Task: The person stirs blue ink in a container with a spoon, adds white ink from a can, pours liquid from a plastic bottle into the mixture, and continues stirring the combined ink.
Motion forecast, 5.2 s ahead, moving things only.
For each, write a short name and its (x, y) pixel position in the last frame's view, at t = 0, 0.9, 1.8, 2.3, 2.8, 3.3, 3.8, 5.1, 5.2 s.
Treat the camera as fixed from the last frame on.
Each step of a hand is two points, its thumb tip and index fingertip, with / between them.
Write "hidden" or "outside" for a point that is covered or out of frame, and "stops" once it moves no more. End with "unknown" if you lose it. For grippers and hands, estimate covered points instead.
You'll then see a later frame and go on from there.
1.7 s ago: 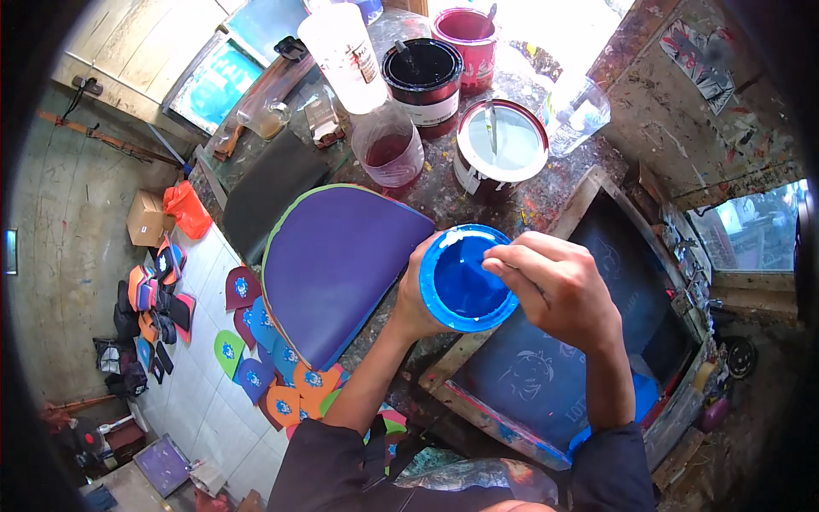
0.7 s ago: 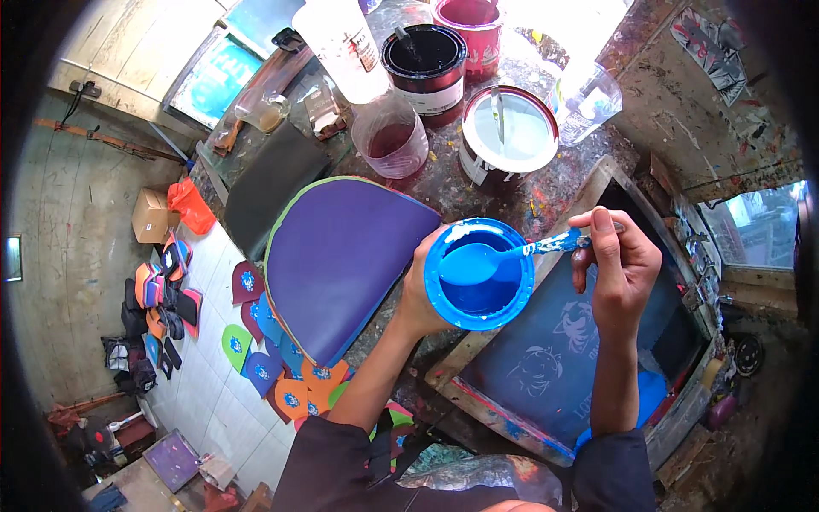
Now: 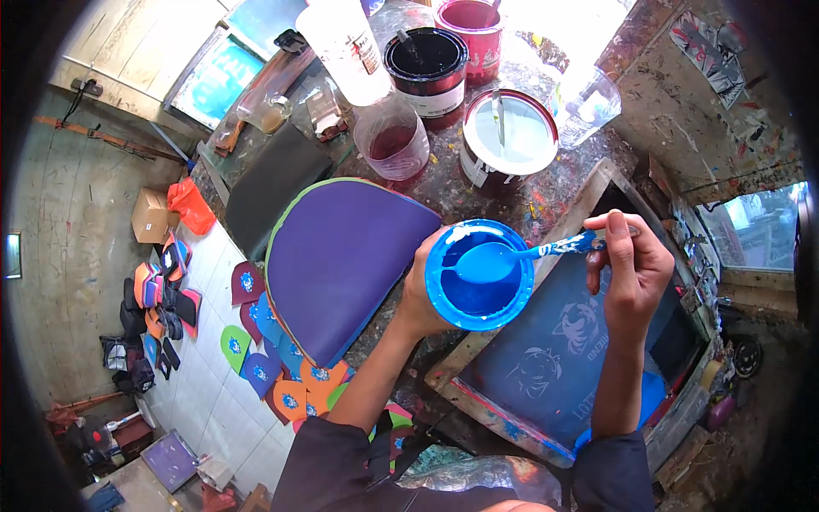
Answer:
blue-coated spoon: (527, 253) (469, 258) (506, 251) (501, 258) stops
dark red can of white ink: (507, 138) (507, 138) (507, 138) (507, 138) (507, 138) (507, 138) (507, 138) (426, 195) (413, 214)
white-coated metal spoon: (499, 118) (499, 118) (499, 118) (499, 118) (499, 118) (499, 118) (499, 118) (536, 258) (503, 271)
left hand: (488, 310)/(447, 234) (493, 306)/(447, 229) (490, 323)/(428, 224) (463, 396)/(339, 347) (424, 390)/(424, 396) (400, 364)/(419, 378) (427, 258)/(416, 218) (438, 239)/(366, 123) (424, 252)/(352, 151)
right hand: (615, 215)/(588, 224) (487, 282)/(484, 273) (537, 260)/(553, 219) (445, 428)/(440, 392) (485, 432)/(488, 409) (516, 441)/(519, 421) (520, 101)/(516, 87) (589, 245)/(596, 237) (549, 260)/(556, 252)

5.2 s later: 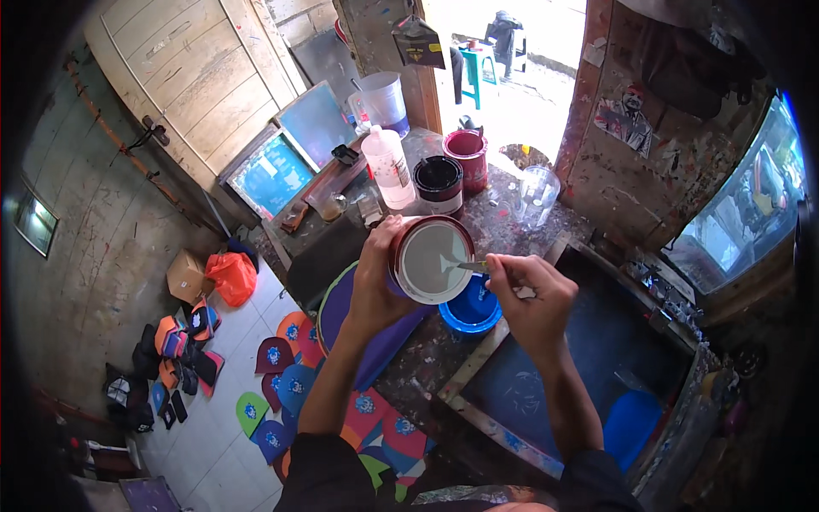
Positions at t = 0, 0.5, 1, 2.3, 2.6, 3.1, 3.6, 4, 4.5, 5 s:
dark red can of white ink: (430, 259) (432, 267) (415, 258) (412, 251) (425, 250) (439, 200) (485, 223) (482, 231) stops
white-coated metal spoon: (471, 266) (479, 282) (486, 277) (512, 276) (448, 235) (442, 180) (480, 215) hidden hidden hidden
left hand: (436, 286)/(403, 221) (433, 293)/(405, 234) (417, 287)/(386, 228) (404, 282)/(379, 222) (419, 286)/(397, 216) (463, 245)/(423, 184) (499, 261)/(475, 205) (371, 329)/(378, 317) (347, 323)/(339, 324) (331, 320)/(324, 322)
right hand: (493, 261)/(496, 257) (503, 270)/(499, 274) (540, 268)/(536, 271) (554, 273)/(552, 268) (445, 228)/(449, 216) (531, 208)/(533, 202) (550, 291)/(546, 293) (582, 301)/(575, 299) (627, 306)/(620, 312) (641, 329)/(636, 328)

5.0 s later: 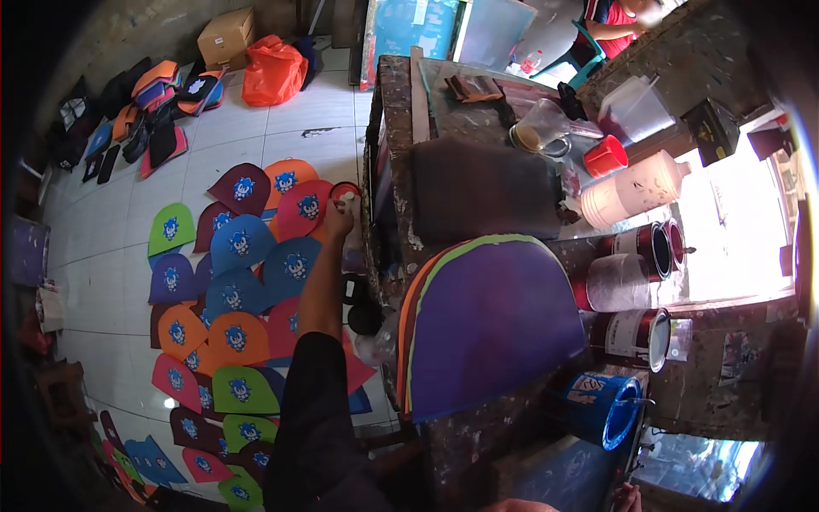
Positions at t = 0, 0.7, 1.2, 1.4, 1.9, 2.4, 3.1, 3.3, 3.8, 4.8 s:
white plastic bottle with red lettering: (348, 209) (502, 378) (631, 504) (632, 496) (645, 475) (644, 457) (646, 454) (648, 454) (646, 452) (658, 474)
small white bottle cap: (349, 197) (588, 226) (643, 459) (660, 474) (664, 445) (667, 379) (599, 353) (599, 352) (634, 370) (704, 422)
left hand: (352, 212)/(342, 206) (379, 375)/(346, 271) (661, 511)/(704, 466) (646, 491)/(677, 469) (656, 486)/(690, 444) (667, 403)/(676, 377) (598, 368)/(608, 338) (597, 368)/(608, 336) (632, 388)/(645, 356) (709, 444)/(741, 380)
right hand: (630, 494)/(623, 487) outside/(548, 476) outside/(652, 482) (604, 510)/(654, 475) (621, 489)/(669, 448) (626, 469)/(674, 417) (629, 466)/(665, 408) (630, 466)/(667, 407) (630, 461)/(667, 402) (646, 485)/(697, 423)

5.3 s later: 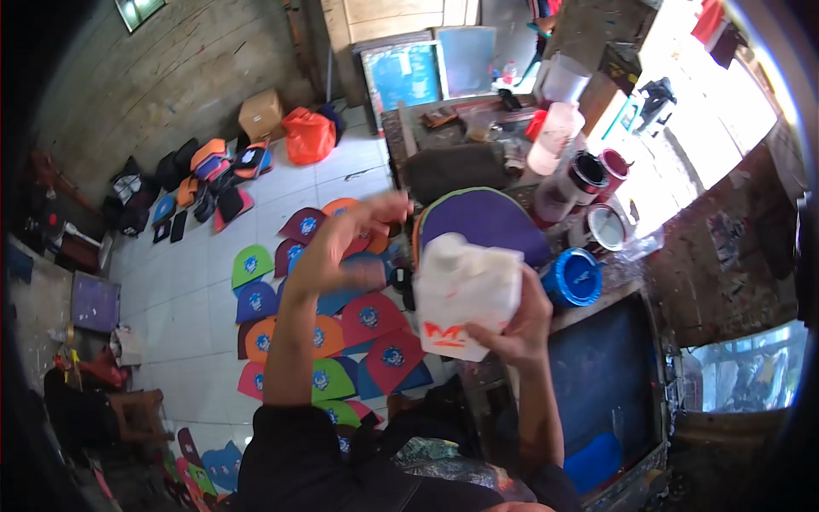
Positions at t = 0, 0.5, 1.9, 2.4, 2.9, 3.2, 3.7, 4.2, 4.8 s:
white plastic bottle with red lettering: (466, 297) (345, 282) hidden hidden hidden hidden hidden hidden hidden
small white bottle cap: (443, 247) (332, 274) hidden hidden hidden hidden hidden hidden hidden
left hand: (390, 268)/(396, 193) (344, 292)/(334, 269) (361, 242)/(356, 239) (545, 318)/(543, 256) (555, 317)/(549, 258) stops
right hand: (459, 334)/(489, 257) (392, 362)/(395, 325) (623, 309)/(627, 312) (583, 264)/(587, 260) (579, 274)/(572, 270) (576, 284)/(572, 278) (580, 272)/(576, 267) (578, 271)/(573, 263) (576, 280)/(571, 277)

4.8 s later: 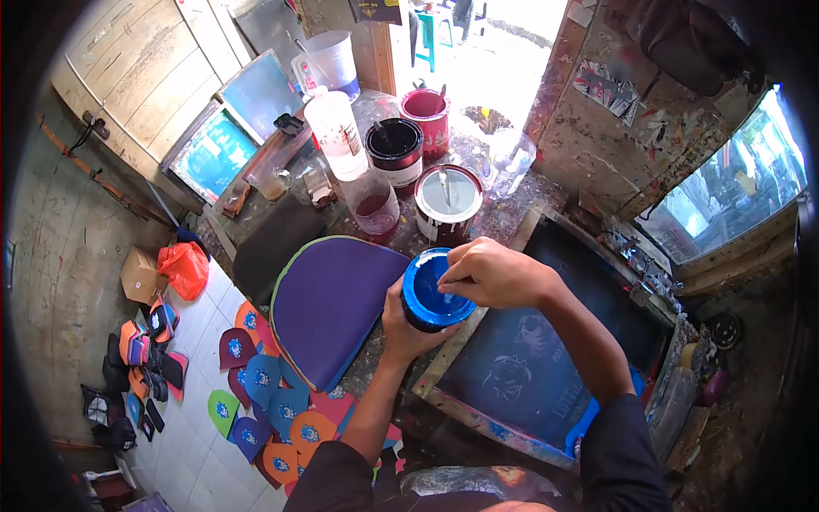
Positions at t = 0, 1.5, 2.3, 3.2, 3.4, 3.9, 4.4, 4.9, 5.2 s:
blue-coated spoon: (447, 293) (430, 291) (446, 294) (425, 266) (447, 291) (425, 268) (450, 287) (428, 290) (431, 293)
right hand: (443, 289)/(439, 285) (438, 283)/(433, 282) (441, 288)/(436, 282) (436, 277)/(429, 271) (442, 283)/(435, 279) (436, 282)/(430, 275) stops

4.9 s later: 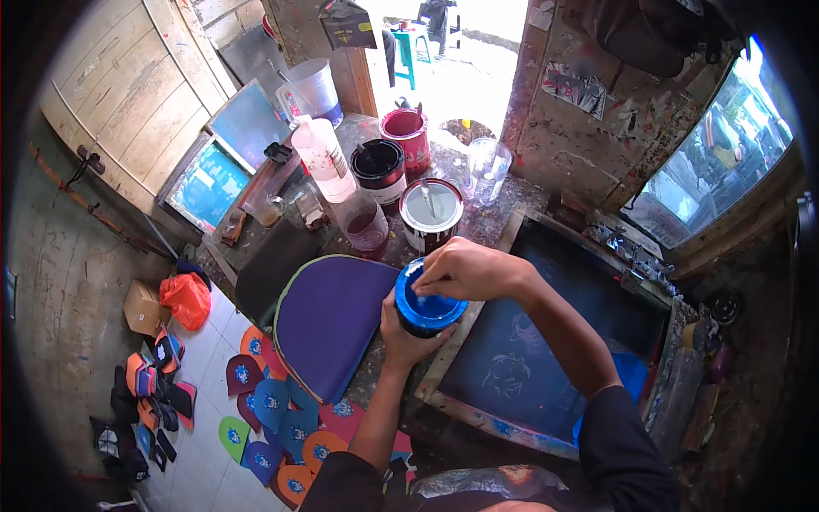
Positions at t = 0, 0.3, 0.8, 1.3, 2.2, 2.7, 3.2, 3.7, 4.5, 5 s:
blue ink can: (430, 298) (429, 298) (431, 298) (432, 297) (433, 296) (438, 297) (439, 303) (440, 309) stops
blue-coated spoon: (421, 297) (424, 299) (418, 276) (437, 280) (449, 278) (463, 268) (461, 279) (458, 280) (453, 279) (456, 274)
right hand: (429, 284)/(417, 281) (428, 287)/(421, 282) (431, 288)/(423, 282) (432, 284)/(428, 281) (451, 270)/(451, 267) (499, 221)/(490, 231) (498, 228)/(489, 241) (497, 229)/(486, 242) (493, 230)/(482, 242) (499, 226)/(488, 238)

